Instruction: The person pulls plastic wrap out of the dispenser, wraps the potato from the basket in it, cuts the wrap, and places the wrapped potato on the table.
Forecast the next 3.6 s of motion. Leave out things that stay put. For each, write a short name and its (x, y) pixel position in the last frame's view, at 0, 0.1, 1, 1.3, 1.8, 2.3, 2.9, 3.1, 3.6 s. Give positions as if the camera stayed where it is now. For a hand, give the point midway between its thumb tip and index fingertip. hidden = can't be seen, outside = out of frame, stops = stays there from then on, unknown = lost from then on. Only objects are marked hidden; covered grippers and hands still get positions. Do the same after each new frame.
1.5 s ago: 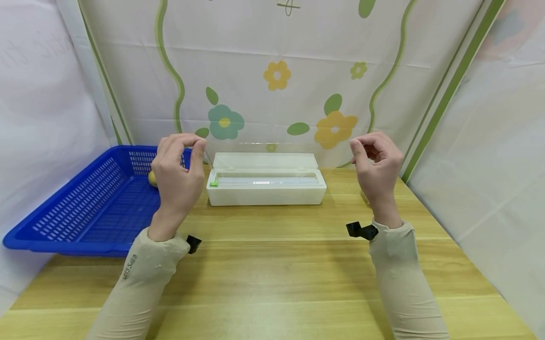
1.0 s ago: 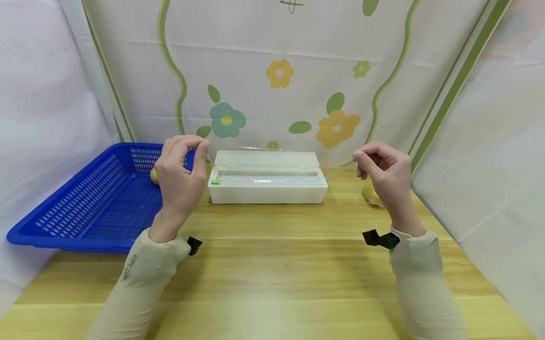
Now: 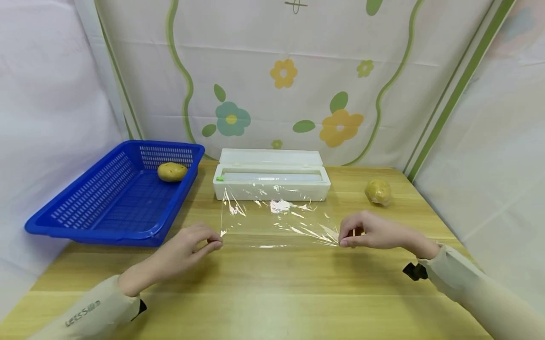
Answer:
left hand: (219, 247) (221, 250) (222, 261) (222, 263) (221, 265) (221, 267) (224, 237) (226, 218) (225, 184)
right hand: (344, 247) (343, 248) (332, 259) (331, 261) (330, 265) (334, 263) (333, 248) (330, 220) (332, 180)

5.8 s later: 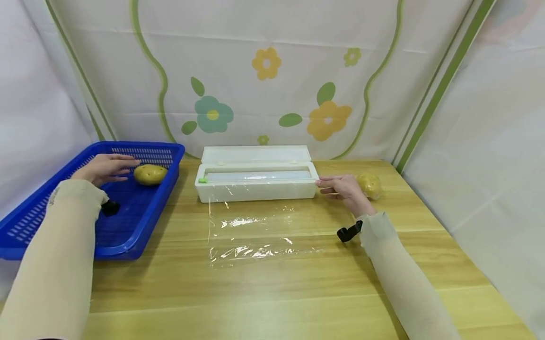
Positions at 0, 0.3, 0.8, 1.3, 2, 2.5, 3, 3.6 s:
yellow oval potato: (150, 175) (150, 175) (150, 175) (152, 175) (153, 176) (144, 176) (140, 160) hidden
left hand: (134, 159) (137, 163) (139, 169) (141, 172) (144, 174) (136, 175) (130, 159) unknown

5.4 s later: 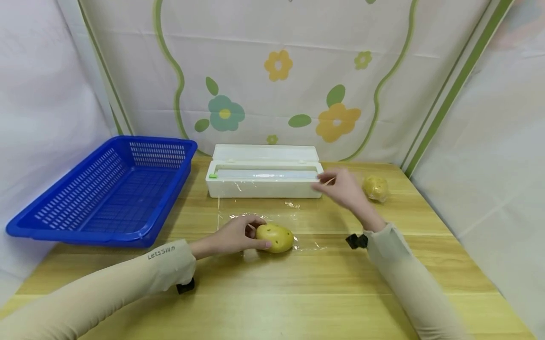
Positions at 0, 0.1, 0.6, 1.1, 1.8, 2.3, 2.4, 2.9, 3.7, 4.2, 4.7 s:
yellow oval potato: (275, 238) (275, 238) (273, 239) (273, 237) (274, 237) (274, 237) (273, 237) (271, 237) (273, 238) (271, 232) (270, 224)
left hand: (268, 237) (268, 237) (255, 250) (265, 241) (254, 260) (252, 261) (253, 262) (249, 251) (271, 246) (268, 234) (266, 223)

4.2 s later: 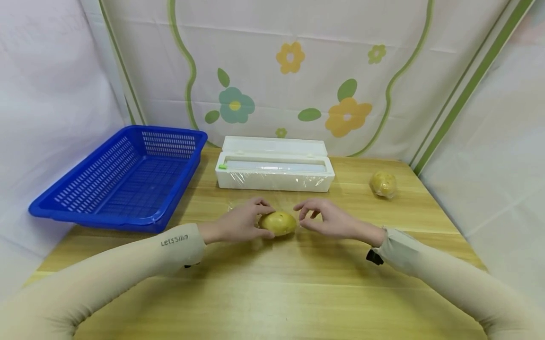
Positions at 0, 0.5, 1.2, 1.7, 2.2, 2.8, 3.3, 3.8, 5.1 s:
clear plastic wrap sheet: (277, 208) (277, 205) (274, 201) (274, 200) (275, 198) (277, 196) (277, 195) (275, 194) (273, 189)
yellow oval potato: (278, 224) (277, 217) (273, 211) (273, 209) (275, 204) (277, 202) (277, 202) (275, 198) (273, 192)
left hand: (275, 226) (274, 216) (271, 207) (271, 202) (271, 212) (272, 209) (274, 205) (270, 201) (268, 196)
right hand: (301, 224) (293, 231) (283, 215) (282, 211) (281, 207) (281, 206) (282, 206) (282, 203) (279, 192)

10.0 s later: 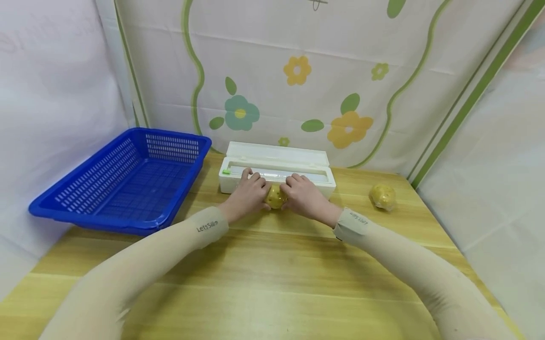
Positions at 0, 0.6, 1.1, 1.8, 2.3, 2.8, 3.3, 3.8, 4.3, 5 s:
clear plastic wrap sheet: (275, 195) (273, 195) (271, 196) (266, 201) stops
left hand: (269, 199) (270, 198) (266, 195) (238, 172) (232, 169) (236, 173) (236, 175) stops
right hand: (284, 200) (283, 199) (281, 198) (277, 196) (261, 175) (241, 165) (228, 169) (225, 173) (225, 174) (229, 176)

